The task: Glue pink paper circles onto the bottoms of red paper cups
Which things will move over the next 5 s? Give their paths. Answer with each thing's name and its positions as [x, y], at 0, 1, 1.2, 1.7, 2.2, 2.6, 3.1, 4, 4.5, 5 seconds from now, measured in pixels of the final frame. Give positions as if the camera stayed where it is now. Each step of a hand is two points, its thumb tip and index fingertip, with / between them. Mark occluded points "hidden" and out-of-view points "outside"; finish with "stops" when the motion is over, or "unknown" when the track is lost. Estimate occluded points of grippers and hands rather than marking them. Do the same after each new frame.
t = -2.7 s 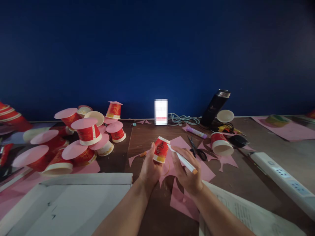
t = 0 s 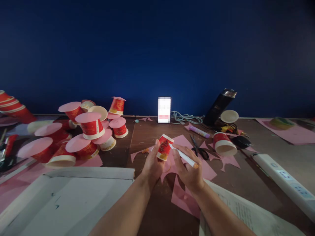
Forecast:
white glue pen with orange end: [185, 157] [189, 156] [187, 155] [186, 155] [185, 155] [186, 155] [185, 155] [186, 155] [190, 156] [180, 151]
right hand: [176, 153]/[173, 147] [179, 153]/[176, 146] [179, 152]/[176, 145] [178, 152]/[175, 145] [177, 151]/[174, 145] [177, 151]/[174, 146] [178, 151]/[175, 146] [178, 151]/[175, 146] [182, 151]/[179, 144] [169, 148]/[172, 142]

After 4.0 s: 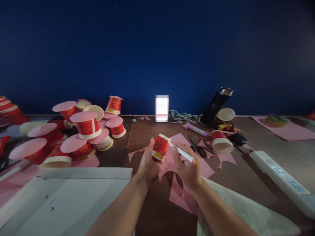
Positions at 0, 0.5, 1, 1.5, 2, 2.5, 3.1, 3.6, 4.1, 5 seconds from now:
white glue pen with orange end: [183, 153] [187, 154] [177, 149] [179, 147] [187, 154] [185, 153] [184, 152] [187, 154] [182, 156] [181, 155]
right hand: [175, 150]/[172, 145] [179, 149]/[177, 142] [167, 146]/[169, 140] [174, 143]/[173, 137] [178, 149]/[175, 143] [177, 149]/[173, 143] [177, 148]/[173, 143] [178, 149]/[175, 143] [174, 152]/[170, 146] [173, 151]/[170, 146]

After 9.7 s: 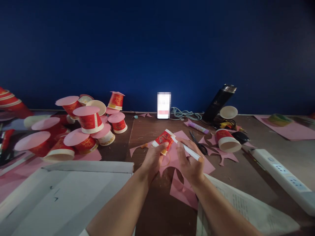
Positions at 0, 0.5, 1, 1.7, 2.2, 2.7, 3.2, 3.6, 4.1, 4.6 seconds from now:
white glue pen with orange end: [188, 151] [186, 149] [186, 149] [190, 150] [180, 145] [179, 145] [180, 144] [187, 151] stops
left hand: [168, 144]/[168, 139] [170, 144]/[171, 139] [166, 143]/[165, 138] [163, 141]/[161, 137] [162, 140]/[164, 138] [168, 143]/[171, 140] [163, 140]/[164, 138] [160, 139]/[156, 140] [162, 139]/[160, 137] [164, 140]/[162, 137]
right hand: [179, 145]/[176, 140] [178, 145]/[174, 140] [178, 145]/[174, 141] [182, 143]/[180, 135] [169, 143]/[171, 136] [167, 144]/[172, 137] [169, 144]/[176, 131] [177, 147]/[175, 139] [176, 146]/[173, 139] [176, 146]/[173, 139]

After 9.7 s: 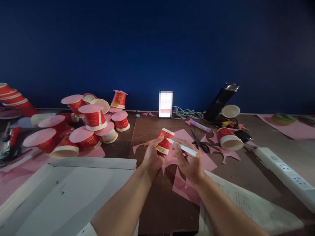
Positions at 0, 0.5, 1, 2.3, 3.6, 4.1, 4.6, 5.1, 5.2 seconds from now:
red paper cup: [165, 141] [164, 141] [164, 141] [165, 141] [164, 140] [165, 140] [174, 134] stops
white glue pen with orange end: [185, 148] [187, 147] [189, 146] [189, 147] [194, 148] [179, 141] [186, 137] [187, 138] [188, 140]
left hand: [163, 137]/[161, 136] [161, 137]/[160, 137] [161, 137]/[160, 136] [163, 137]/[162, 136] [161, 136]/[159, 135] [162, 136]/[165, 135] [180, 145]/[180, 137] [182, 148]/[182, 143] [181, 148]/[180, 144]
right hand: [176, 146]/[173, 140] [177, 144]/[174, 139] [178, 144]/[176, 138] [178, 145]/[175, 138] [184, 141]/[183, 132] [168, 145]/[172, 135] [177, 135]/[179, 134] [182, 134]/[179, 131] [182, 135]/[181, 130]

